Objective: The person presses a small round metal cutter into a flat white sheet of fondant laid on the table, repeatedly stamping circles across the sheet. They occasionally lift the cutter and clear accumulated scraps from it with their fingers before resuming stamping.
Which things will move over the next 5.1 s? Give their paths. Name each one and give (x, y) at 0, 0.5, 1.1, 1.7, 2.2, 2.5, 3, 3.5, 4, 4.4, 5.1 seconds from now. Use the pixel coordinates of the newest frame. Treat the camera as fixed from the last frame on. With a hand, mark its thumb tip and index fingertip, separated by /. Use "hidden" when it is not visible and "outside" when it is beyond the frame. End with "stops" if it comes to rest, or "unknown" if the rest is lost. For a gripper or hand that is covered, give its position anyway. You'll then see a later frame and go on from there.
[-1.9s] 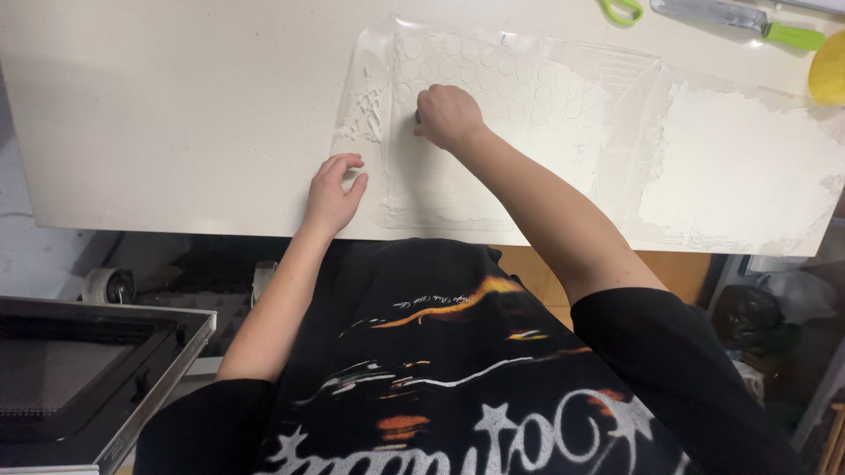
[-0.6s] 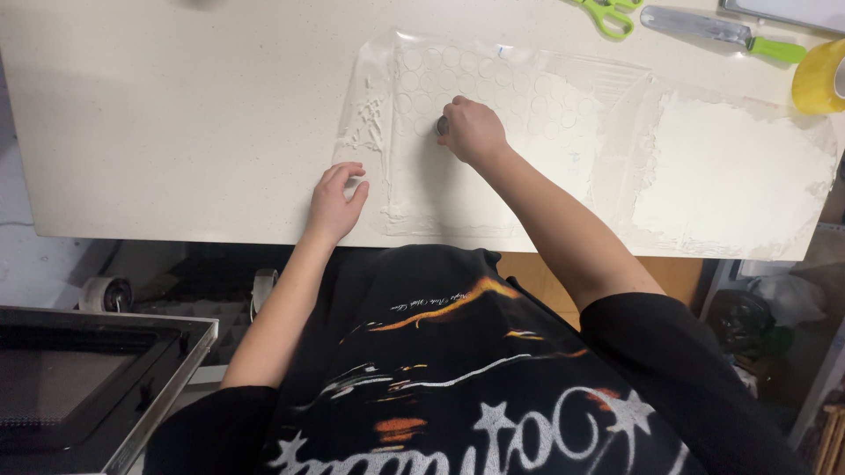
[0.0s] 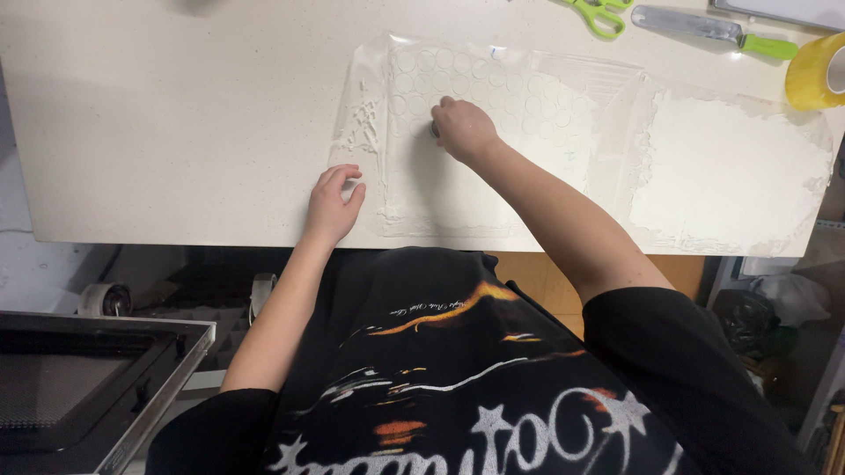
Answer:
small round metal cutter: (436, 128) (437, 126) (466, 129) (459, 126) (456, 127) (456, 127) (459, 125) (486, 133) (476, 130) stops
right hand: (438, 139)/(443, 126) (434, 144)/(453, 134) (463, 144)/(470, 119) (455, 141)/(464, 123) (456, 139)/(465, 127) (454, 141)/(463, 125) (459, 142)/(464, 122) (480, 149)/(489, 124) (472, 146)/(479, 123) (470, 147)/(479, 126) (467, 146)/(485, 138)

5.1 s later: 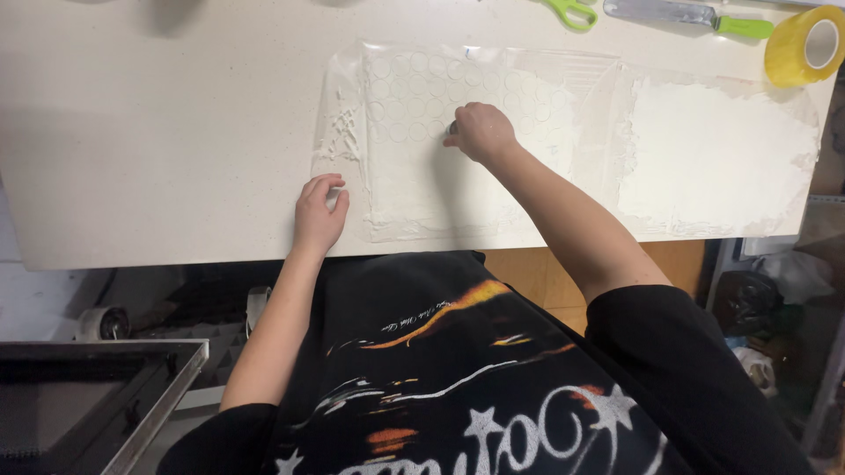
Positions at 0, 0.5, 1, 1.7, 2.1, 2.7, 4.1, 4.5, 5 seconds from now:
small round metal cutter: (454, 128) (454, 130) (479, 137) (473, 134) (473, 138) (524, 136) (492, 140) (489, 141) (529, 148)
right hand: (449, 147)/(465, 138) (452, 145)/(463, 129) (474, 154)/(484, 134) (467, 149)/(485, 136) (469, 149)/(480, 135) (512, 140)/(530, 131) (483, 156)/(500, 143) (486, 155)/(494, 138) (523, 157)/(535, 136)

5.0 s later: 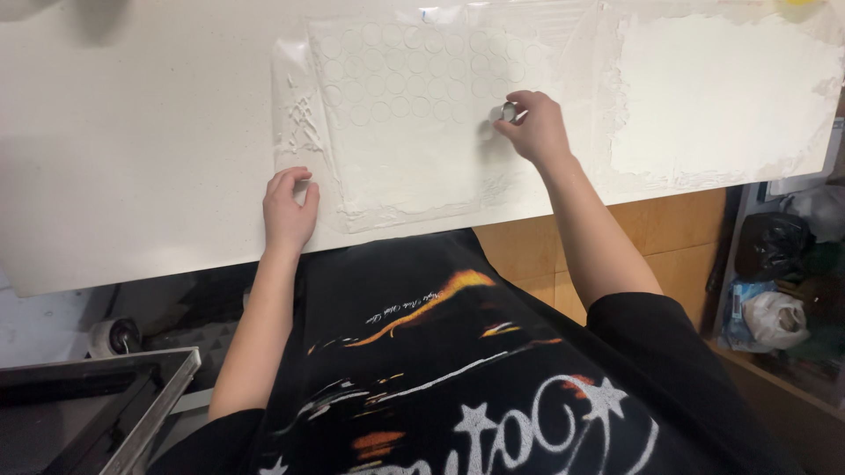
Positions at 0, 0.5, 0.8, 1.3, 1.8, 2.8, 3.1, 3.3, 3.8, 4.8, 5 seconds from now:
small round metal cutter: (504, 113) (490, 109) (488, 109) (484, 106) (483, 107) (505, 109) (504, 109) (503, 108) (520, 97) (516, 180) (515, 182)
left hand: (314, 187)/(307, 178) (313, 187)/(308, 178) (314, 186)/(309, 176) (314, 184)/(308, 174) (314, 175)/(307, 169) (313, 178)/(307, 170) (313, 178)/(307, 171) (312, 175)/(306, 169) (312, 173)/(304, 166) (490, 191)/(504, 171) (488, 199)/(506, 174)
right hand: (499, 125)/(510, 99) (486, 124)/(492, 102) (481, 123)/(490, 98) (477, 121)/(496, 109) (486, 126)/(492, 114) (501, 124)/(508, 103) (501, 125)/(512, 110) (499, 125)/(516, 111) (506, 108)/(531, 102) (522, 197)/(521, 163) (522, 199)/(519, 166)

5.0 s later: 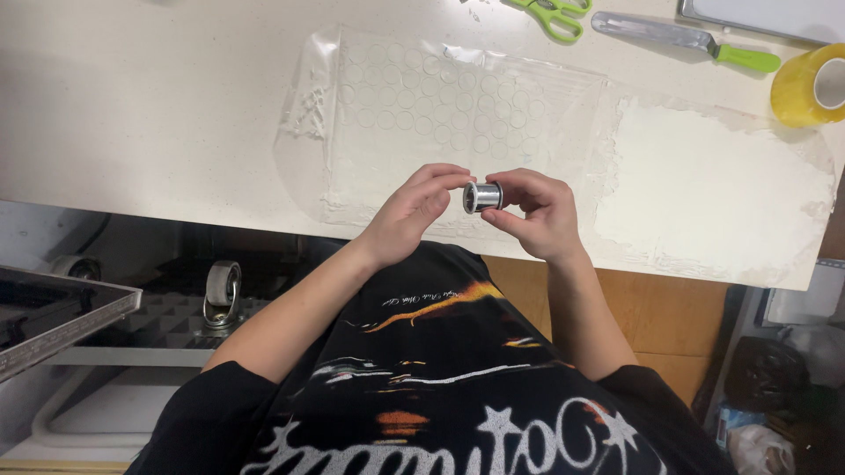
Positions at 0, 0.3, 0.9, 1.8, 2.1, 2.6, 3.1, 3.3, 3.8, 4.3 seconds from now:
small round metal cutter: (482, 197) (480, 201) (475, 204) (478, 192) (502, 171) (499, 158) (490, 133) (485, 132) (494, 119) (494, 184)
left hand: (445, 195)/(472, 183) (466, 223)/(481, 197) (467, 237)/(478, 202) (460, 255)/(462, 211) (410, 163)/(410, 120) outside outside outside (430, 74)/(422, 53) (462, 218)/(484, 188)
right hand: (485, 214)/(489, 182) (486, 209)/(486, 188) (492, 195)/(479, 196) (494, 174)/(478, 193) (521, 156)/(508, 175) (518, 144)/(503, 162) (507, 118)/(494, 136) (503, 117)/(490, 135) (520, 104)/(499, 126) (513, 171)/(489, 174)

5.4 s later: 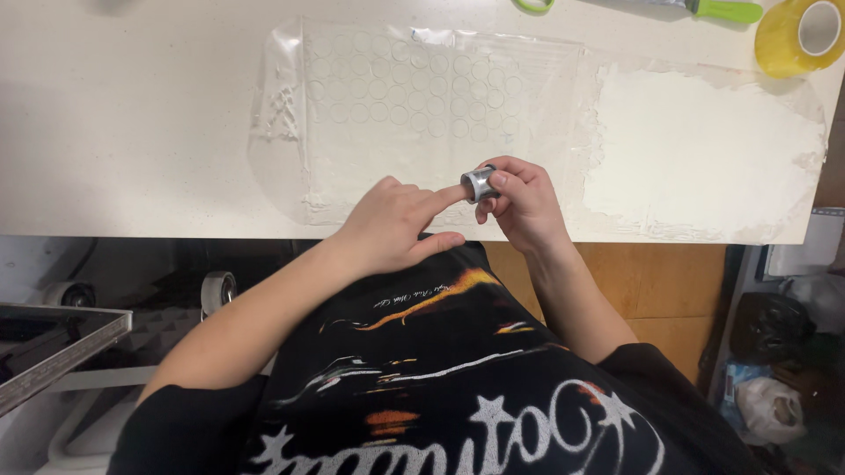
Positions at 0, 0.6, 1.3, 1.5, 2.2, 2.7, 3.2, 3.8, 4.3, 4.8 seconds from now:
small round metal cutter: (479, 183) (483, 178) (470, 191) (465, 198) (547, 183) (525, 252) (520, 226) (543, 225) (547, 222) (554, 219)
left hand: (461, 243)/(470, 189) (451, 185)/(482, 194) (421, 160)/(464, 203) (420, 160)/(451, 209) (420, 210)/(419, 173) (445, 232)/(460, 194) (445, 232)/(456, 197) (474, 232)/(464, 195) (463, 224)/(455, 193) (456, 221)/(437, 188)
right hand: (497, 173)/(482, 174) (491, 175)/(486, 164) (473, 204)/(472, 178) (472, 214)/(466, 186) (552, 188)/(553, 173) (528, 257)/(529, 245) (525, 230)/(525, 218) (548, 228)/(545, 215) (552, 225)/(547, 212) (559, 221)/(553, 208)

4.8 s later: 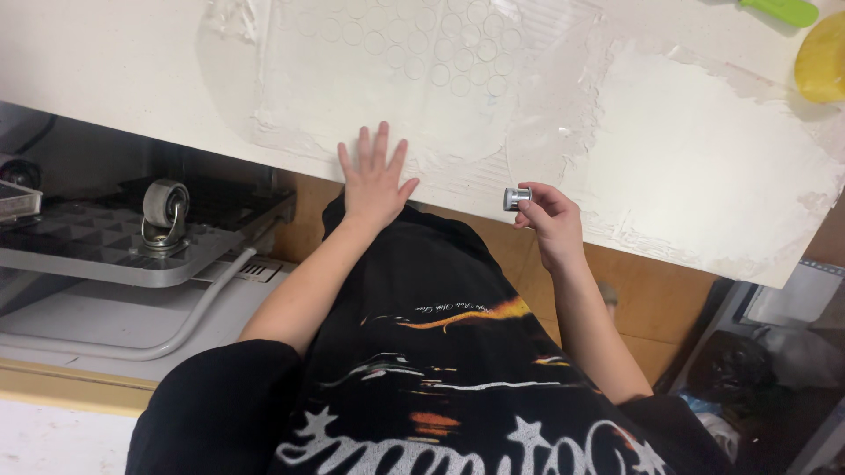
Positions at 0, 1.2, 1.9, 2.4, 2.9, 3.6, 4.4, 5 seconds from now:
small round metal cutter: (518, 199) (505, 201) (503, 201) (503, 199) (516, 197) (524, 200) (534, 195) (539, 200)
left hand: (419, 180)/(405, 139) (413, 194)/(411, 159) (415, 187)/(412, 151) (421, 198)/(421, 162) (444, 202)/(446, 161) (455, 195)/(462, 161) (472, 200)/(478, 174) (510, 229)/(534, 200)
right hand: (522, 202)/(520, 187) (509, 204)/(508, 190) (507, 204)/(505, 191) (508, 202)/(507, 188) (522, 201)/(521, 187) (528, 203)/(528, 189) (552, 196)/(534, 191) (561, 197)/(538, 197)

